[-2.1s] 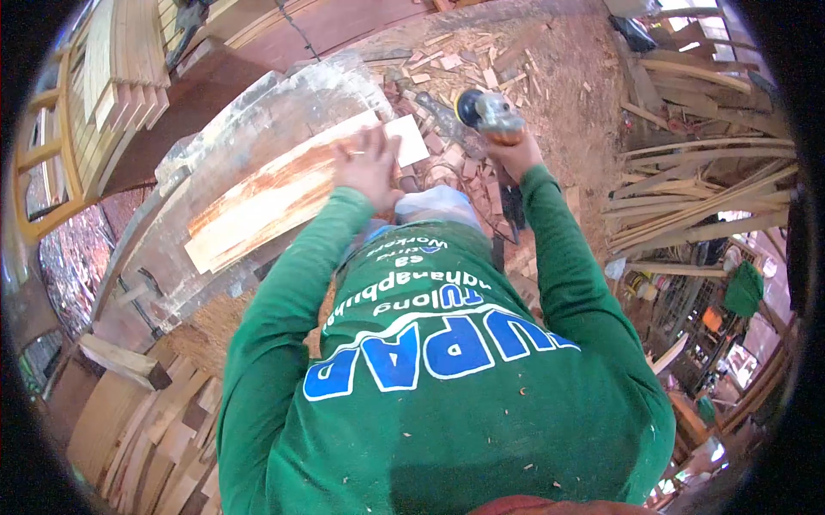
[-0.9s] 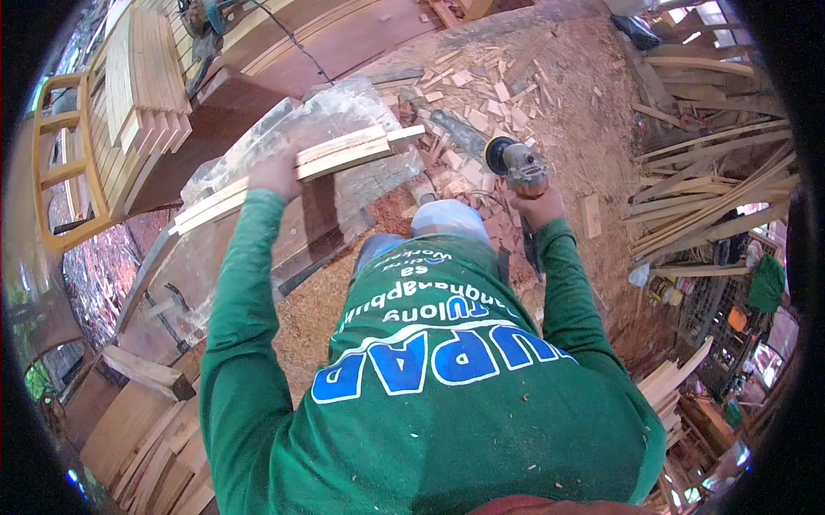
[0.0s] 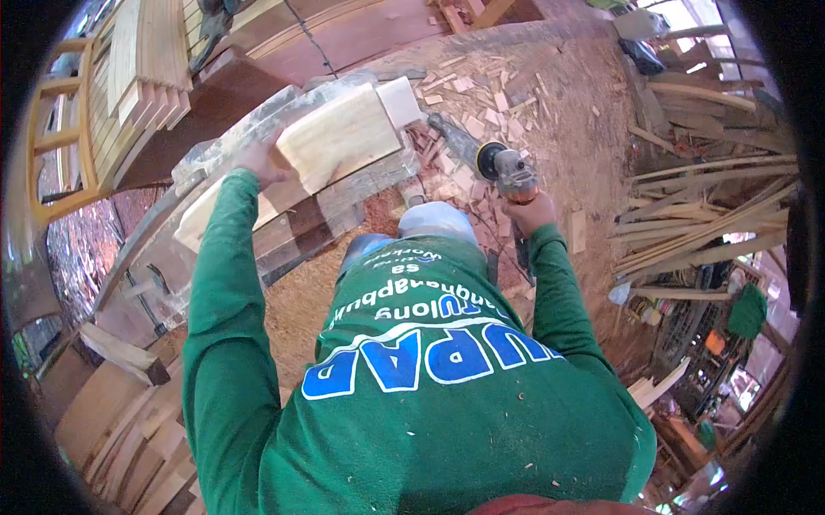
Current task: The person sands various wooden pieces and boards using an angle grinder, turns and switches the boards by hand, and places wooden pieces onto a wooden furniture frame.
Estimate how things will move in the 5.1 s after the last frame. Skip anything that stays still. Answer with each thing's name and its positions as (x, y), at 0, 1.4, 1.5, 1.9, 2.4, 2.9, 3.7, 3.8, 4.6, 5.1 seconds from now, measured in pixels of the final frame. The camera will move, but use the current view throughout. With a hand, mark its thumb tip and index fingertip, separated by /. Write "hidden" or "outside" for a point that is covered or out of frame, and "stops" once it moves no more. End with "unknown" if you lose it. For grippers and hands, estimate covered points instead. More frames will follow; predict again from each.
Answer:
wooden board with tenon ends: (294, 160) (295, 158) (294, 158) (290, 156) (281, 160) (280, 196) (292, 191) (296, 189) (308, 191) (306, 190)
orange angle grinder with sanding disc: (518, 185) (413, 62) (417, 73) (430, 117) (552, 198) (529, 168) (528, 163) (531, 161) (454, 164) (447, 144)
left hand: (288, 180)/(276, 137) (308, 175)/(272, 154) (307, 174)/(272, 153) (308, 177)/(270, 151) (291, 178)/(266, 126) (286, 196)/(284, 177) (262, 211)/(265, 205) (260, 212)/(266, 206) (316, 213)/(272, 192) (317, 212)/(273, 195)
right hand: (501, 209)/(511, 198) (419, 83)/(428, 70) (427, 92)/(432, 79) (445, 136)/(449, 121) (537, 218)/(545, 212) (517, 190)/(524, 178) (513, 183)/(520, 170) (518, 185)/(525, 173) (459, 188)/(467, 167) (454, 170)/(462, 150)

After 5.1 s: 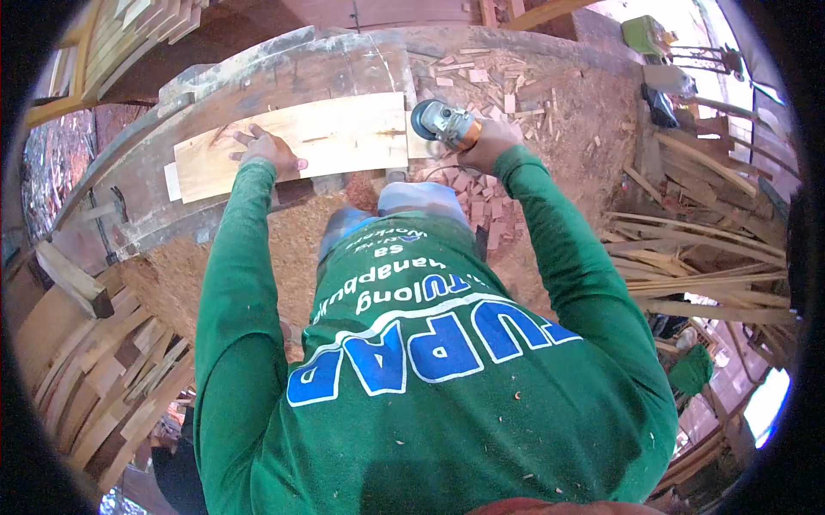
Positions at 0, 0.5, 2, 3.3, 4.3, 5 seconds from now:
orange angle grinder with sanding disc: (460, 131) (461, 157) (455, 119) (454, 135) (455, 162) (453, 155)
right hand: (460, 159)/(473, 141) (463, 183)/(473, 167) (450, 148)/(469, 131) (449, 161)/(465, 149) (450, 188)/(463, 177) (448, 179)/(463, 165)

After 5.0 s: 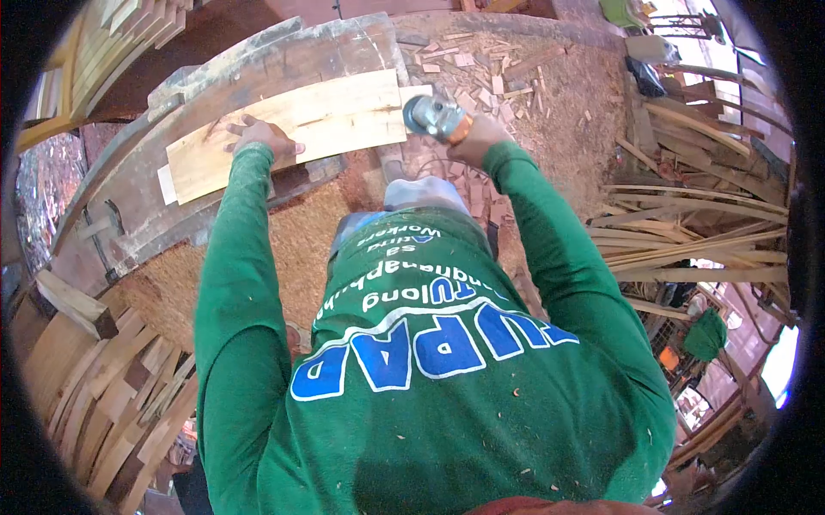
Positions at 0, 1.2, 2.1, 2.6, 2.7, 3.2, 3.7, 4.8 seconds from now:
wooden board with tenon ends: (291, 126) (307, 118) (295, 120) (302, 125) (302, 125) (302, 125) (302, 125) (297, 107)
orange angle grinder with sanding disc: (451, 125) (473, 142) (455, 100) (481, 119) (509, 131) (532, 197) (530, 186) (536, 186)
left hand: (296, 148)/(259, 127) (311, 99)/(284, 87) (305, 105)/(281, 87) (379, 153)/(389, 118) (396, 161)/(408, 138) (469, 189)/(513, 168) (393, 140)/(413, 116) (337, 116)/(319, 78)
right hand: (448, 148)/(462, 136) (474, 166)/(477, 141) (453, 124)/(465, 111) (476, 139)/(487, 132) (497, 150)/(504, 142) (515, 213)/(524, 208) (512, 200)/(522, 196) (519, 202)/(527, 200)

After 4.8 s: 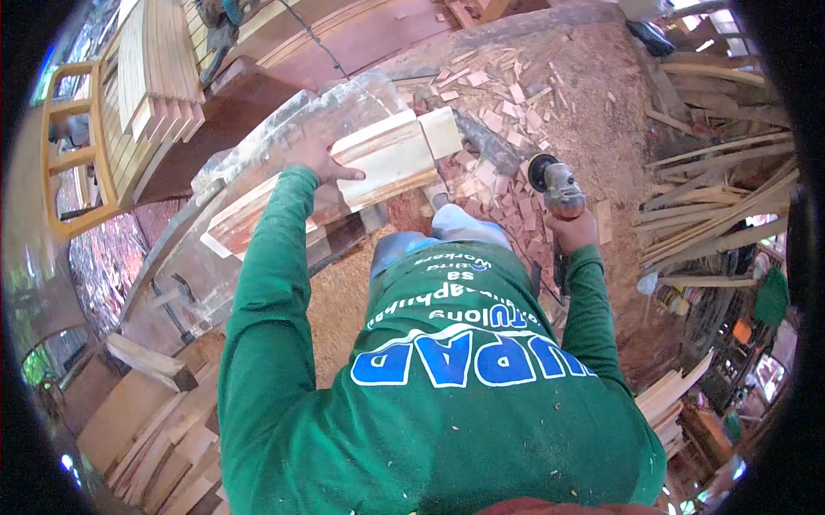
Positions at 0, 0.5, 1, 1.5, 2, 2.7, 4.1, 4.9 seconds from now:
orange angle grinder with sanding disc: (563, 198) (509, 158) (474, 137) (452, 98) (507, 146) (462, 98) (461, 103) (466, 129)
left hand: (361, 181)/(337, 146) (364, 201)/(352, 142) stops
right hand: (549, 219)/(558, 214) (501, 184)/(507, 167) (475, 160)/(486, 145) (459, 124)/(469, 112) (511, 168)/(514, 148) (470, 121)/(481, 109) (464, 128)/(479, 116) (478, 149)/(482, 132)

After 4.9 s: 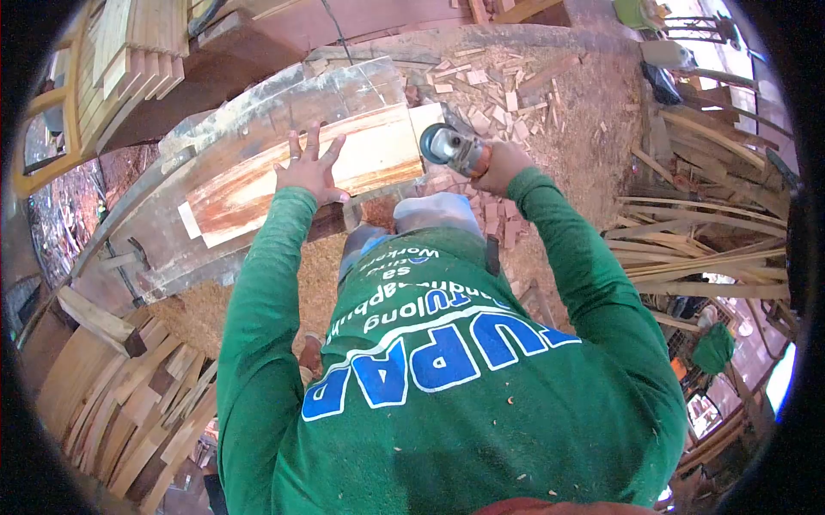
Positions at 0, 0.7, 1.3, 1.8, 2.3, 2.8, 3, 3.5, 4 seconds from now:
orange angle grinder with sanding disc: (469, 156) (470, 147) (471, 130) (462, 124) (467, 143) (475, 147) (473, 137) (469, 158) (521, 147)
right hand: (476, 182)/(483, 162) (477, 170)/(483, 154) (471, 157)/(480, 141) (470, 151)/(478, 134) (477, 166)/(485, 146) (482, 174)/(490, 155) (474, 164)/(484, 147) (475, 178)/(483, 158) (503, 170)/(510, 160)

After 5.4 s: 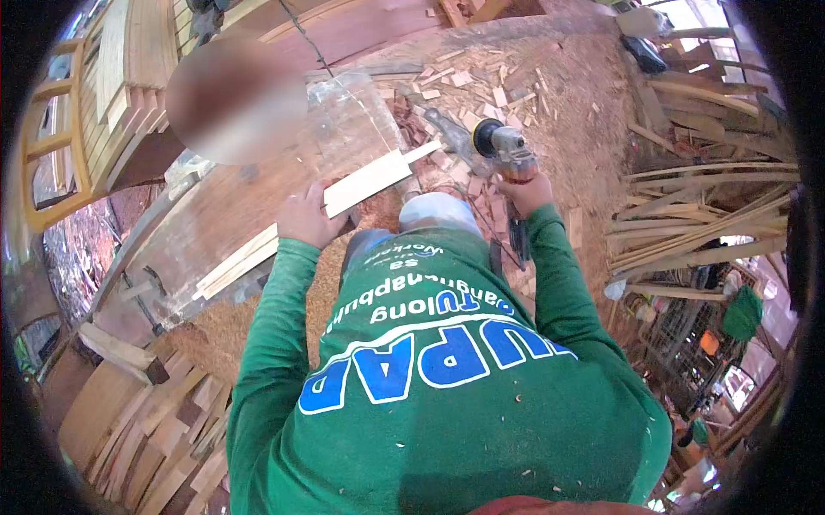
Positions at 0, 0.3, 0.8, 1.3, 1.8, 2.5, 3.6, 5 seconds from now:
wooden board with tenon ends: (309, 216) (300, 215) (300, 215) (295, 208) (308, 205) (300, 211) (327, 213) (561, 55)
orange angle grinder with sanding disc: (517, 162) (530, 124) (325, 143) (177, 308) (176, 269) (177, 261) (175, 268) hidden
left hand: (348, 211)/(326, 187) (470, 219)/(448, 177) (335, 233)/(363, 224) (198, 314)/(190, 304) (198, 277)/(183, 282) (201, 274)/(184, 278) (210, 283)/(221, 273) outside
right hand: (501, 183)/(508, 175) (505, 135)/(506, 129) (298, 170)/(294, 157) (312, 231)/(305, 192) (326, 230)/(323, 191) (330, 222)/(323, 190) (447, 160)/(445, 152) (657, 204)/(648, 197)

